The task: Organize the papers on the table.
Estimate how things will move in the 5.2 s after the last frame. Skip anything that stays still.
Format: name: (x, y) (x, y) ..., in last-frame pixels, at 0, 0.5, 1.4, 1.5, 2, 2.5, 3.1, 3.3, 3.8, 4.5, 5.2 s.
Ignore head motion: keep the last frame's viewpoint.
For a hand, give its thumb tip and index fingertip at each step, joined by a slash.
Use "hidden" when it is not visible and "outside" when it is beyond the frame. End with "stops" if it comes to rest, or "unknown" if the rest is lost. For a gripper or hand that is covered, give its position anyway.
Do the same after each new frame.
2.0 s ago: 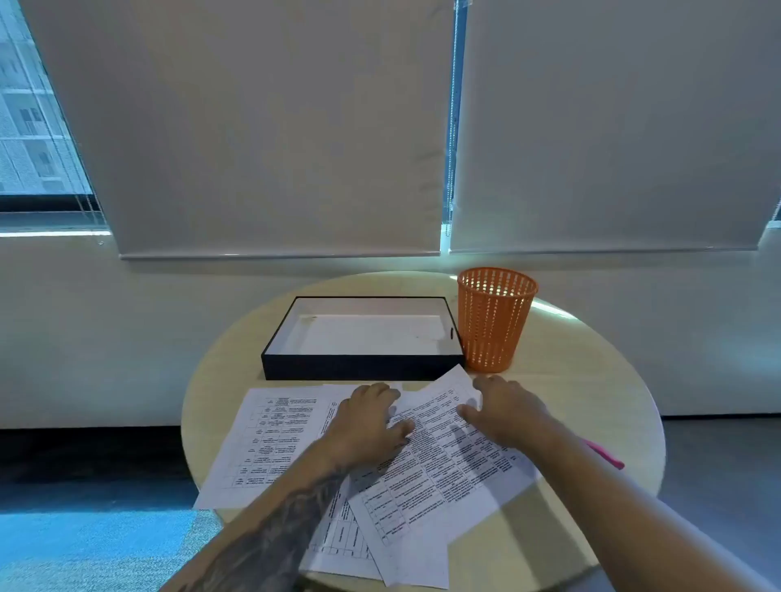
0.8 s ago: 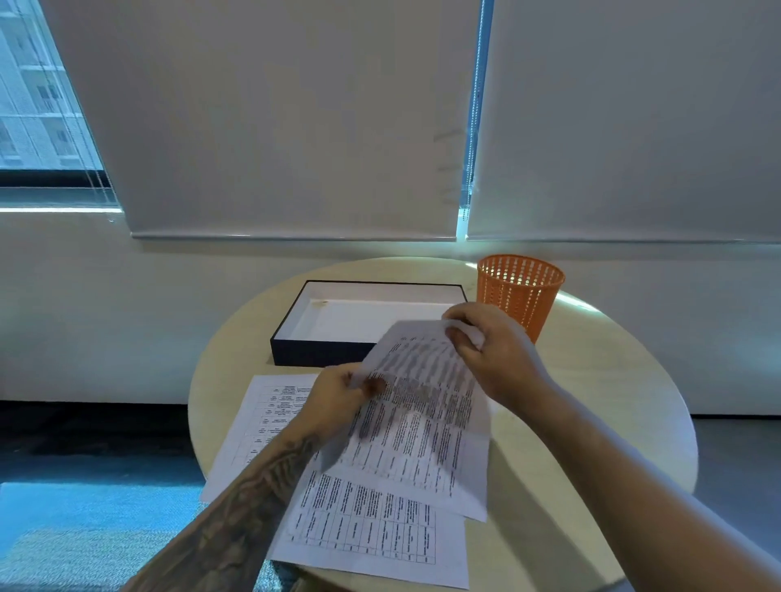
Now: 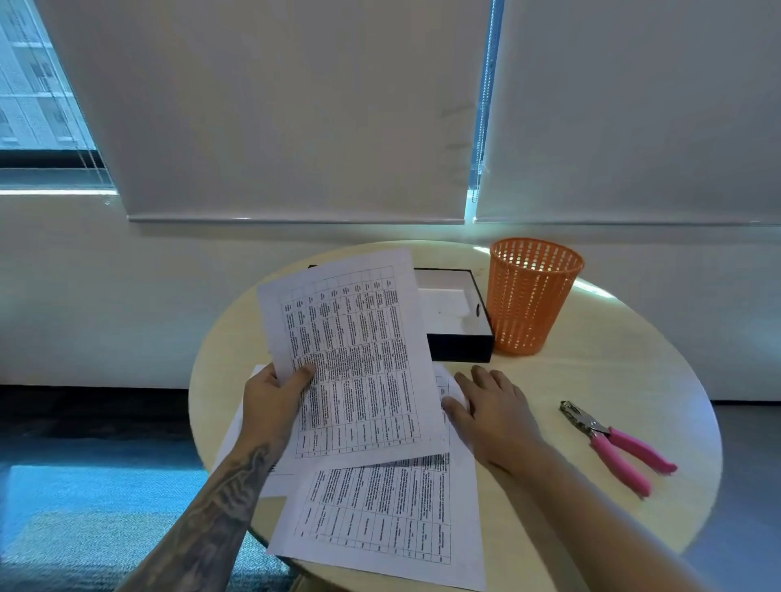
printed paper sheet: (351, 360) (311, 331) (404, 334) (410, 327) (419, 308) hidden hidden hidden hidden hidden hidden
printed paper sheet: (388, 478) (446, 466) (421, 387) (421, 377) (414, 333) (416, 361) (326, 329) (302, 324) (306, 340) (259, 334) (380, 363)
printed paper sheet: (281, 478) (281, 478) (281, 478) (281, 478) (281, 478) (281, 478) (281, 478) (344, 446) (402, 449) (428, 468) (401, 347)
left hand: (312, 365)/(310, 362) (277, 369)/(283, 352) (357, 344)/(367, 337) (355, 348)/(361, 338) (343, 325)/(356, 299) (357, 348)/(359, 343) (275, 339)/(282, 335) (257, 339)/(262, 332) (264, 361)/(269, 355) (238, 370)/(242, 362) (334, 357)/(342, 355)
right hand: (449, 396)/(457, 378) (493, 388)/(484, 387) (493, 327)/(499, 312) (494, 327)/(506, 307) (482, 316)/(484, 289) (468, 349)/(477, 330) (439, 367)/(430, 361) (416, 414)/(414, 400) (439, 413)/(448, 372) (455, 410)/(459, 400) (467, 351)/(474, 351)

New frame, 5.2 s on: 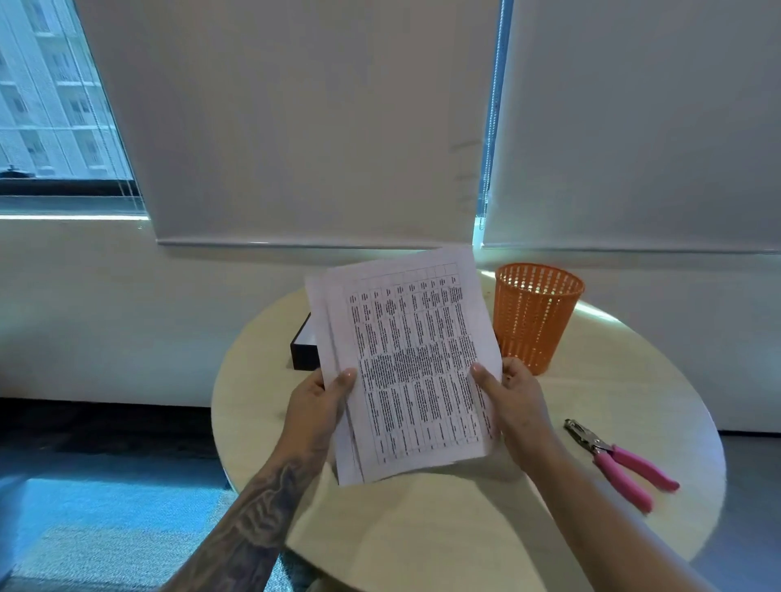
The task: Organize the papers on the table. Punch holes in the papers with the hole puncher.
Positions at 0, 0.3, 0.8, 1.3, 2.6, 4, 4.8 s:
printed paper sheet: (411, 363) (414, 317) (390, 341) (426, 320) (432, 368) (406, 350) (386, 353)
pink-handled hole puncher: (614, 459) (614, 459) (614, 459) (614, 459) (614, 459) (614, 459) (481, 440)
left hand: (350, 370)/(357, 369) (348, 332)/(353, 330) (342, 356)/(345, 348) (332, 338)/(335, 328) (348, 389)/(350, 372) (405, 393)/(400, 377) (395, 393)/(387, 381)
right hand: (473, 367)/(480, 367) (475, 353)/(474, 338) (471, 388)/(475, 374) (484, 371)/(483, 351) (496, 389)/(488, 371) (505, 397)/(500, 407) (462, 435)/(458, 427)

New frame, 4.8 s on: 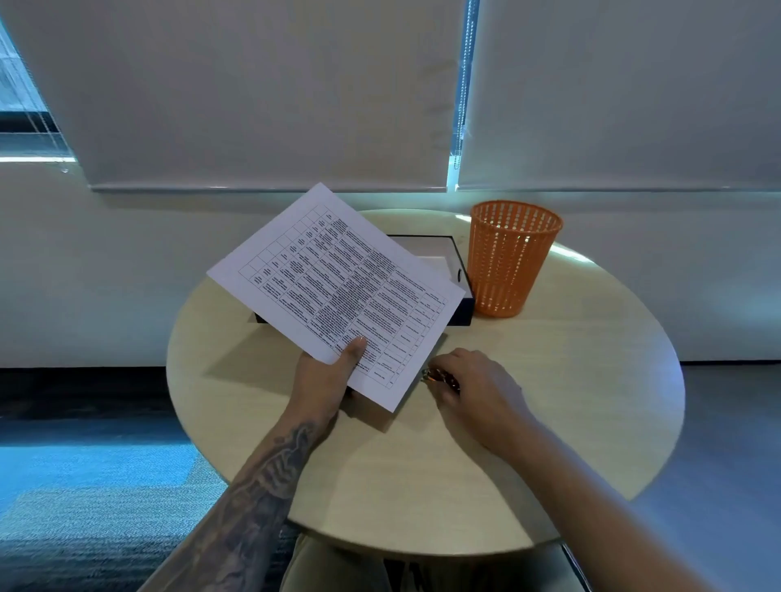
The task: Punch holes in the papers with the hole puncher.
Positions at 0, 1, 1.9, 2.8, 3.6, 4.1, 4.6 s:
printed paper sheet: (342, 293) (316, 294) (330, 299) (330, 297) (321, 291) (311, 278) (320, 284)
pink-handled hole puncher: (454, 385) (452, 380) (431, 414) (431, 412) (427, 413) (418, 406) (421, 407)
left hand: (364, 342)/(356, 329) (345, 331)/(334, 317) (349, 337)/(347, 343) (350, 336)/(350, 346) (345, 332)/(343, 341) (347, 331)/(333, 332) (350, 337)/(342, 333)
right hand: (435, 379)/(431, 372) (464, 350)/(422, 394) (429, 399)/(434, 427) (424, 398)/(437, 424) (418, 399)/(439, 423) (415, 393)/(446, 422) (414, 391)/(448, 419)

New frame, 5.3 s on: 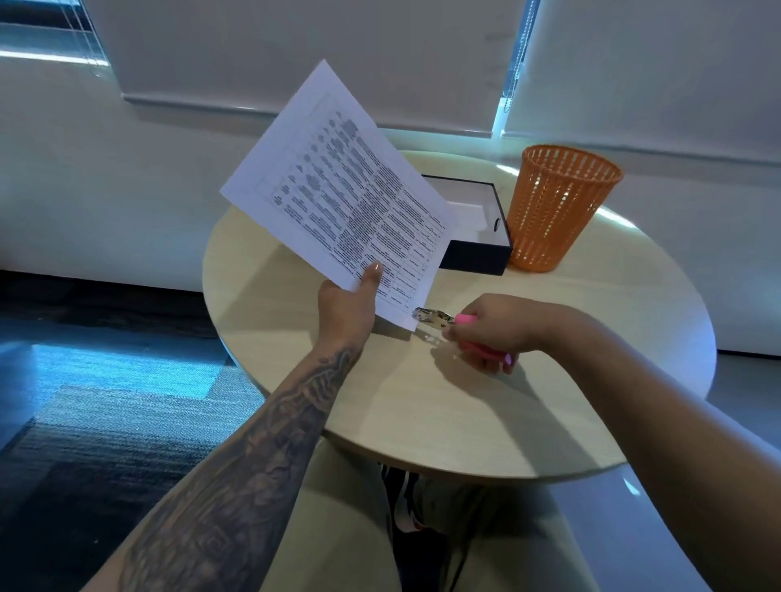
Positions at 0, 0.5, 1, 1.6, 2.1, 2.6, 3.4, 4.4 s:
printed paper sheet: (348, 201) (352, 201) (402, 223) (454, 209) (447, 192) (395, 189) (380, 177) (384, 184)
pink-handled hole puncher: (464, 331) (502, 329) (519, 337) (519, 337) (519, 337) (519, 337) (465, 321) (461, 319)
left hand: (379, 262)/(372, 258) (385, 265)/(374, 258) (404, 288)/(401, 273) (393, 278)/(404, 289) (423, 298)/(431, 304) (391, 283)/(395, 306) (393, 256)/(404, 268) (400, 260)/(404, 265)
right hand: (449, 330)/(472, 352) (482, 340)/(503, 329) (513, 248)/(512, 245) (503, 249)/(496, 237) (496, 234)/(483, 221) (479, 305)/(496, 306) (453, 309)/(436, 335) (444, 307)/(435, 336)

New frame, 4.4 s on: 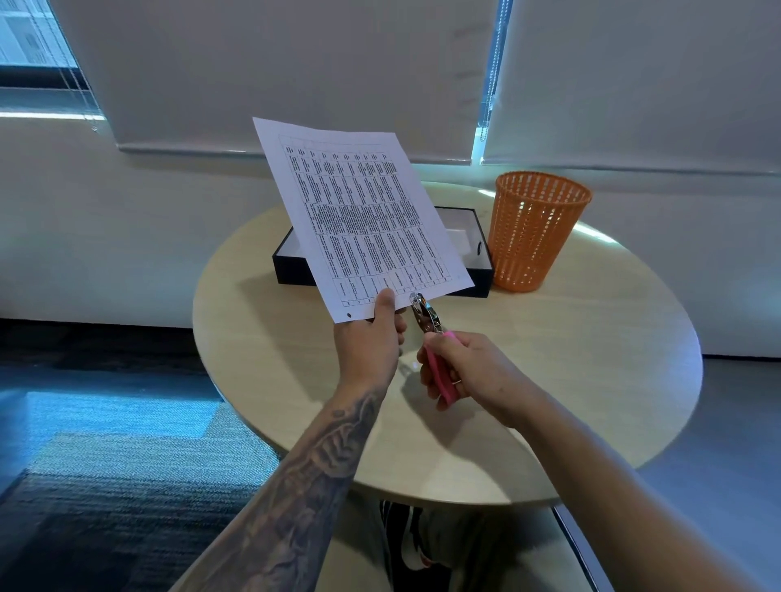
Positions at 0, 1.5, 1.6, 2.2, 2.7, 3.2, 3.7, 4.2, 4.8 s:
printed paper sheet: (362, 220) (402, 252) (407, 252) (397, 240) (380, 223) (422, 207) (388, 186) (344, 209) (312, 211)
pink-handled hole puncher: (439, 347) (449, 370) (449, 371) (459, 375) (496, 361) (496, 365) (496, 365) (496, 365) (491, 350)
left hand: (382, 290)/(387, 295) (398, 319)/(401, 342) (400, 321)/(405, 345) (395, 314)/(403, 325) (388, 309)/(381, 300) (395, 308)/(392, 334) (429, 314)/(437, 337) (414, 305)/(421, 343) (394, 295)/(402, 321)
right hand: (427, 335)/(420, 363) (432, 355)/(438, 382) (433, 359)/(438, 382) (445, 349)/(450, 385) (483, 364)/(498, 365) (485, 274)/(473, 259) (451, 272)/(440, 253) (457, 292)/(457, 300) (479, 359)/(488, 355)

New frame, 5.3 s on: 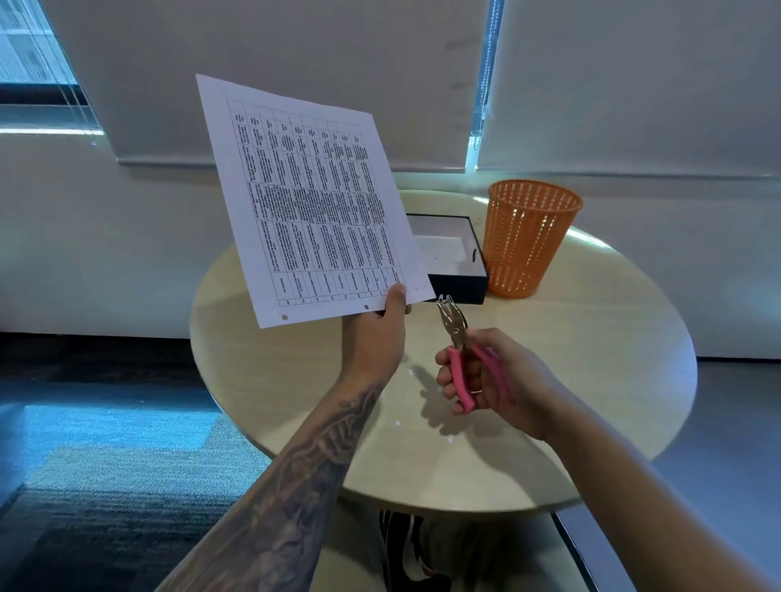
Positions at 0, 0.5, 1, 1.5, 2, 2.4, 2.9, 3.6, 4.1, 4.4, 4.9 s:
printed paper sheet: (317, 203) (316, 203) (319, 210) (318, 215) (319, 230) (314, 216) (319, 221) (327, 212) (322, 210) (323, 210) (334, 255)
pink-handled hole puncher: (467, 353) (450, 354) (444, 349) (444, 348) (442, 339) (440, 338) (439, 339) (433, 343) (435, 344) (436, 347) (441, 366)
left hand: (395, 283)/(400, 295) (402, 278)/(413, 289) (405, 284)/(414, 287) (401, 286)/(410, 298) (397, 277)/(409, 290) (393, 271)/(406, 291) (393, 274)/(406, 294) (395, 277)/(408, 302) (397, 281)/(406, 286) (397, 286)/(407, 292) (396, 315)/(394, 321)
right hand: (465, 335)/(437, 365) (443, 333)/(427, 361) (434, 332)/(423, 365) (434, 332)/(425, 365) (433, 322)/(423, 355) (432, 321)/(421, 356) (431, 321)/(421, 355) (425, 322)/(416, 358) (428, 319)/(417, 360) (428, 321)/(420, 363) (426, 341)/(431, 385)

